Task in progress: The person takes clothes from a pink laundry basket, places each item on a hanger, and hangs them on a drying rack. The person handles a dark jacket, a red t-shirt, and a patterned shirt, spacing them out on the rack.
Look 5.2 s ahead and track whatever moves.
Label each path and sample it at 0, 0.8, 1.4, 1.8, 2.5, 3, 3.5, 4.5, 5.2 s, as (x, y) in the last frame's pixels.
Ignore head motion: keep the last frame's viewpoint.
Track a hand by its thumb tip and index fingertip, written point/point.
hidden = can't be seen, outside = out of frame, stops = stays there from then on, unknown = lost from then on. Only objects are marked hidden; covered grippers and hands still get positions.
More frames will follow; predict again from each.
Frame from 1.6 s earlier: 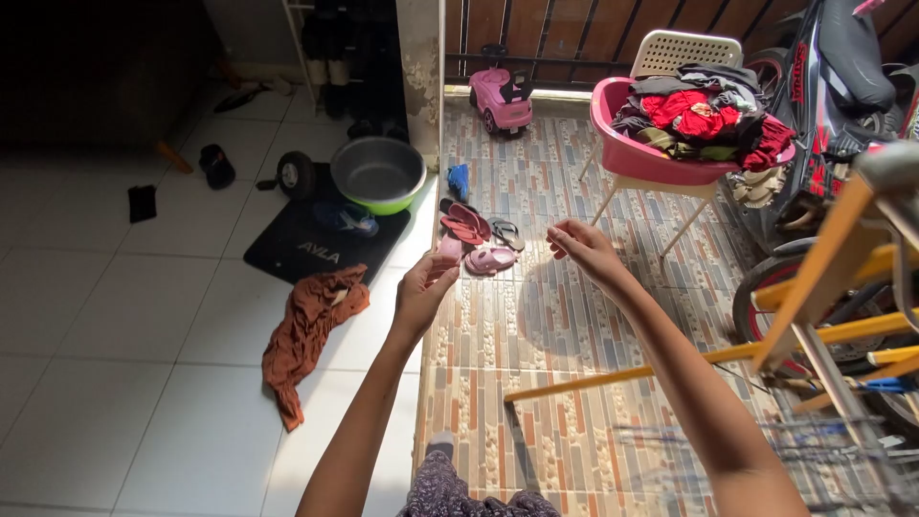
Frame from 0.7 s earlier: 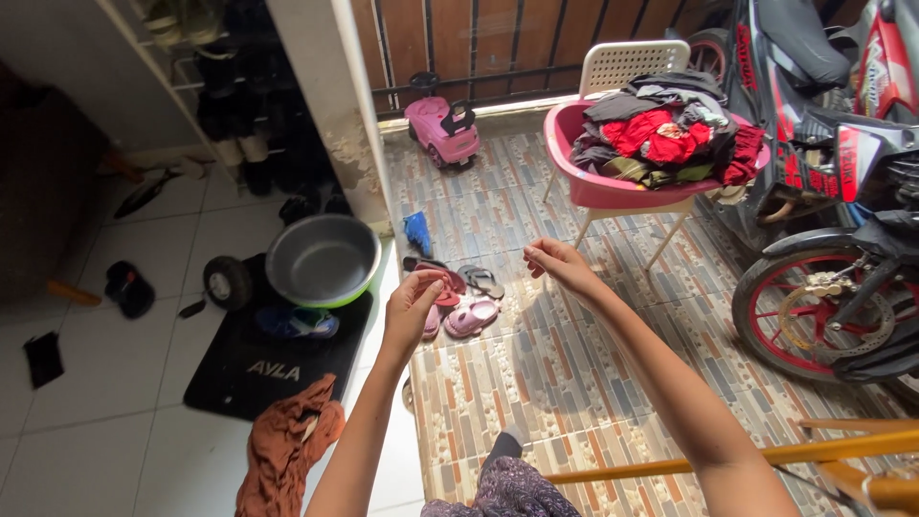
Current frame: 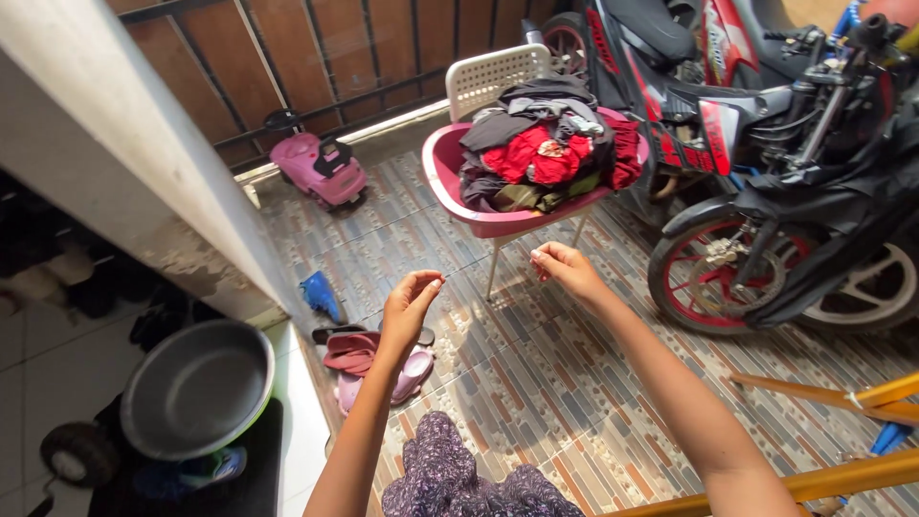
black and grey garment: (538, 101) (538, 101) (538, 101) (538, 101) (538, 101) (533, 79) (528, 103) (540, 30) (708, 127)
left hand: (438, 285)/(439, 273) (489, 142)/(493, 138) (502, 114)/(505, 112) (517, 104)/(519, 104) (511, 117)/(511, 117) (521, 82)/(504, 59) (518, 71)/(510, 62) outside (733, 18)/(727, 27)
right hand: (534, 253)/(530, 262) (562, 150)/(559, 157) (576, 126)/(574, 129) (579, 122)/(581, 121) (583, 119)/(584, 119) (550, 46)/(547, 49) (544, 62)/(551, 53) (587, 52)/(591, 66) (698, 158)/(720, 159)

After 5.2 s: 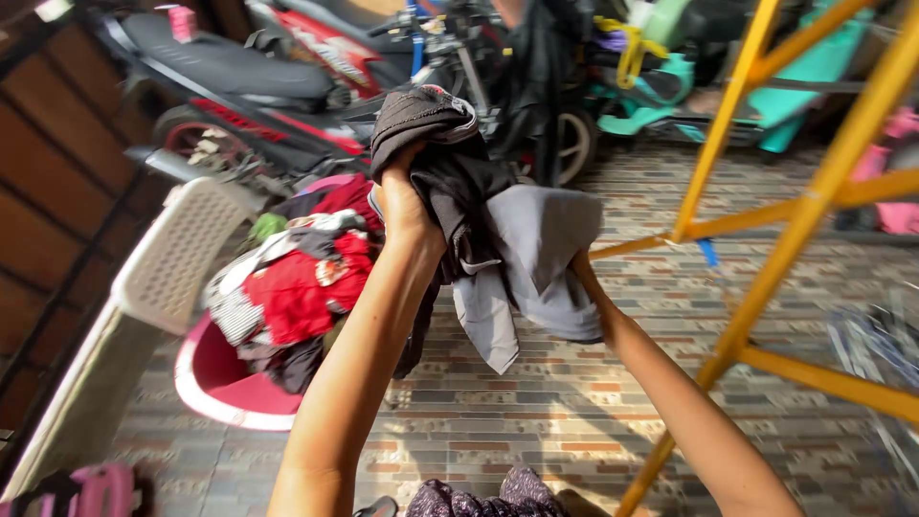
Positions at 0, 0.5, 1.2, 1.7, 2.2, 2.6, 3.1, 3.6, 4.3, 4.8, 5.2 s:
black and grey garment: (488, 230) (761, 329) (786, 322) (800, 397) (759, 418) (833, 411) (757, 359) (732, 447) (883, 466) (821, 478) (860, 507)
left hand: (427, 129)/(419, 129) (678, 254)/(656, 251) (749, 323)/(723, 275) (789, 285)/(782, 297) (906, 331)/(892, 340) (789, 391)/(792, 357) (779, 238)/(805, 213) (686, 289)/(690, 278) (808, 371)/(809, 381) (841, 361)/(831, 369) outside
right hand: (503, 261)/(518, 240) outside (894, 253)/(880, 255) outside (862, 385)/(847, 389) outside (804, 474)/(813, 471) (863, 434)/(849, 426) outside outside outside

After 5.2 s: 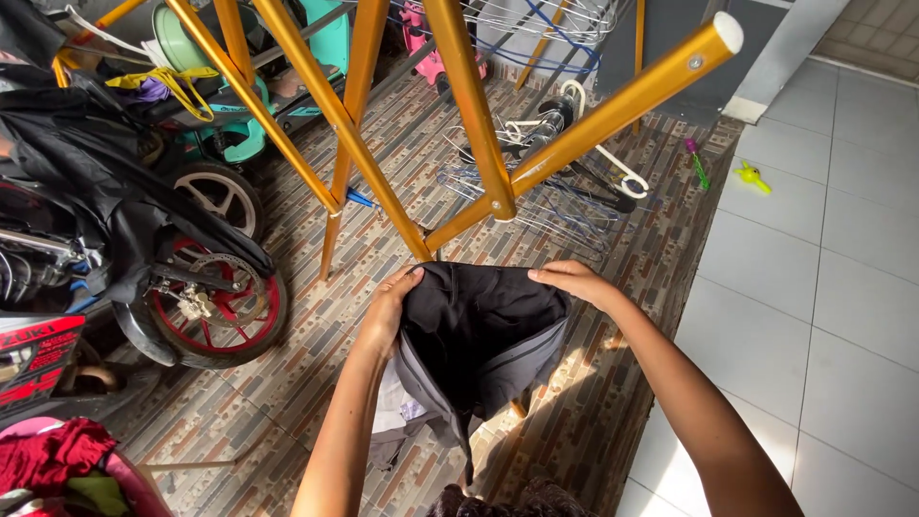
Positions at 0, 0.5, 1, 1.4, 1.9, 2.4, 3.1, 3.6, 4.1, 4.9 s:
black and grey garment: (471, 345) (488, 298) (505, 279) (503, 280) (504, 283) (531, 280) (535, 333) (500, 392) (521, 412) (551, 376)
white wire hanger: hidden hidden hidden hidden hidden (678, 168) (605, 338) (566, 424) (604, 437) (658, 380)
left hand: (421, 269)/(428, 272) (453, 227)/(457, 228) (453, 223)/(455, 225) (459, 223)/(459, 222) (461, 226)/(462, 228) (496, 214)/(495, 215) (530, 252)/(532, 256) (505, 289)/(507, 296) (529, 302)/(531, 315) (545, 270)/(546, 280)
right hand: (532, 272)/(535, 281) (548, 193)/(543, 177) (537, 174)/(534, 168) (553, 140)/(549, 133) (564, 121)/(557, 110) (677, 102)/(671, 104) (597, 217)/(585, 219) (536, 291)/(534, 287) (571, 302)/(562, 300) (662, 301)/(656, 333)

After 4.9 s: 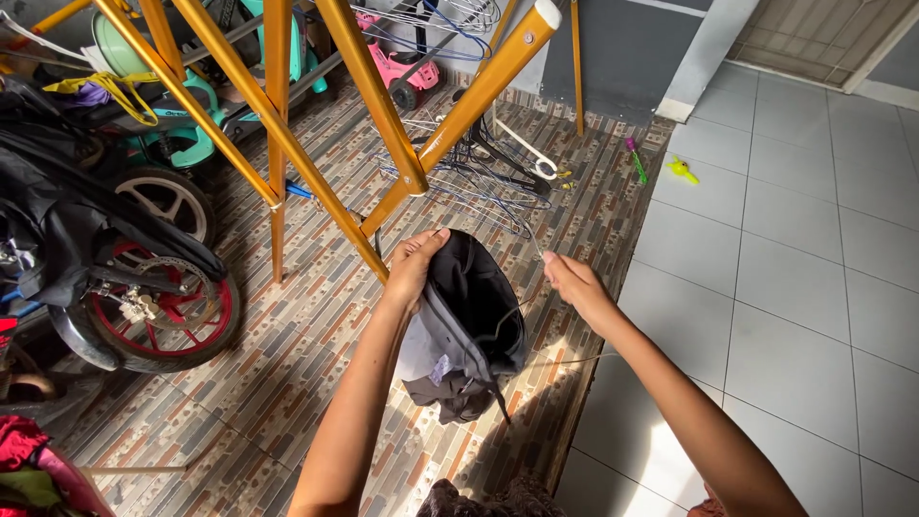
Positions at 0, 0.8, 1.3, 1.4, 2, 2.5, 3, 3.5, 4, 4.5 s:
black and grey garment: (459, 327) (453, 331) (465, 329) (466, 331) (474, 352) (484, 358) (495, 336) (510, 320) (572, 296) (531, 310)
white wire hanger: (553, 323) (539, 338) (503, 326) (503, 340) (505, 357) (514, 345) (558, 322) (585, 269) (600, 248) (584, 280)
left hand: (447, 232)/(451, 242) (445, 232)/(451, 238) (485, 271)/(438, 237) (489, 280)/(456, 252) (489, 285)/(478, 284) (499, 288)/(494, 288) (504, 285)/(498, 263) (523, 266)/(536, 236) (470, 302)/(472, 265) (369, 259)/(375, 258)
right hand: (552, 252)/(550, 282) (501, 279)/(509, 301) (507, 257)/(517, 283) (499, 262)/(508, 286) (511, 280)/(509, 301) (515, 268)/(514, 290) (550, 229)/(539, 258) (587, 229)/(592, 235) (633, 173)/(642, 192) (605, 231)/(620, 254)

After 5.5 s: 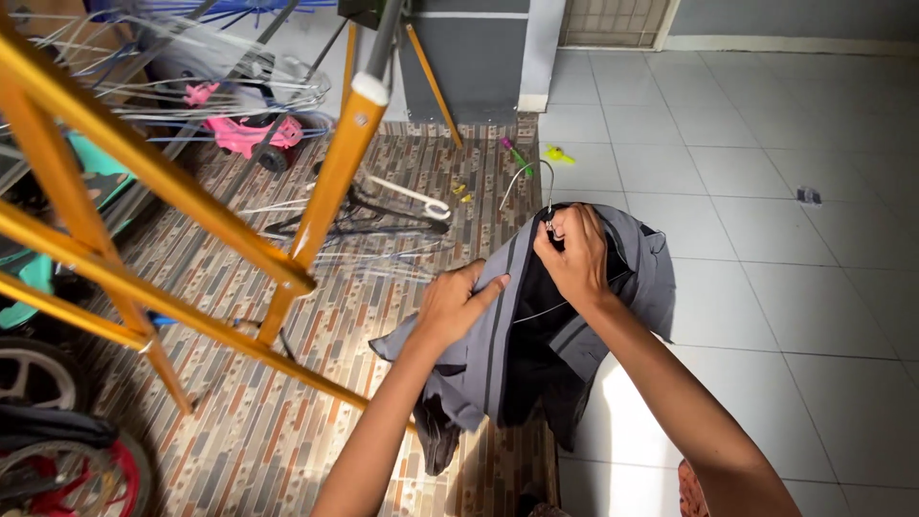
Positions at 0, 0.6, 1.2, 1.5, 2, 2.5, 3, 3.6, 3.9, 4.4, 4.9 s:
black and grey garment: (538, 323) (543, 257) (556, 225) (550, 174) (531, 119) (532, 39) outside outside outside outside outside
white wire hanger: (546, 273) (570, 210) (570, 172) (550, 129) (543, 103) (527, 31) outside outside outside outside outside
left hand: (502, 282)/(484, 295) (513, 231)/(499, 252) (510, 190)/(493, 211) (500, 142)/(485, 161) (491, 121)/(474, 131) (488, 49)/(477, 58) (476, 1)/(452, 4) (463, 40)/(460, 49) (440, 36)/(436, 50) outside/(442, 7) outside
right hand: (542, 221)/(558, 236) (606, 215)/(624, 185) (678, 160)/(686, 146) (636, 168)/(645, 156) (612, 121)/(614, 93) (569, 37)/(580, 45) outside outside outside outside outside

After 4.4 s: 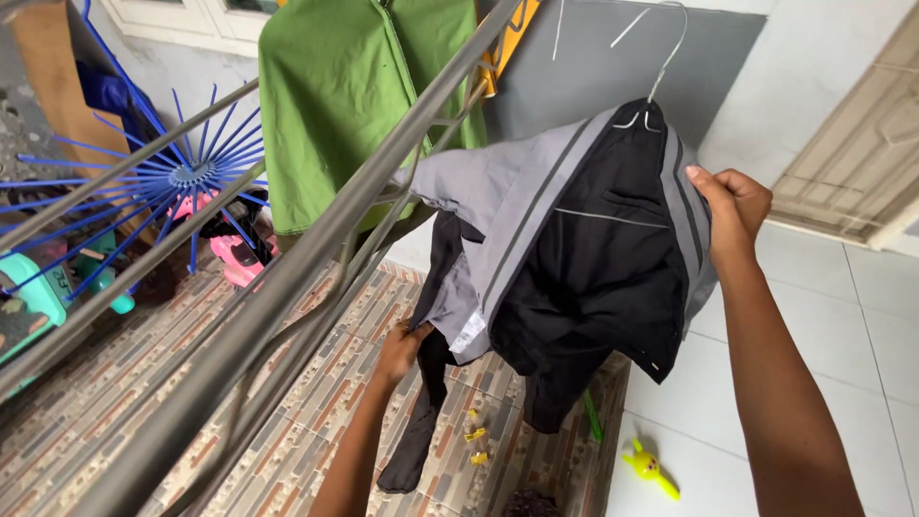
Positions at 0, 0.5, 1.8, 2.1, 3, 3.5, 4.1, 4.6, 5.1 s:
black and grey garment: (563, 258) (582, 133) (561, 69) (561, 69) (561, 69) hidden hidden hidden hidden
white wire hanger: (625, 165) (596, 67) (564, 17) (564, 17) hidden hidden hidden hidden hidden
left hand: (429, 325)/(429, 345) (462, 249)/(464, 263) (482, 209)/(478, 208) (463, 221)/(450, 222) outside outside unknown
right hand: (697, 170)/(712, 208) (652, 67)/(661, 89) (630, 25)/(642, 22) (552, 78)/(560, 76) (168, 499)/(170, 474) outside unknown

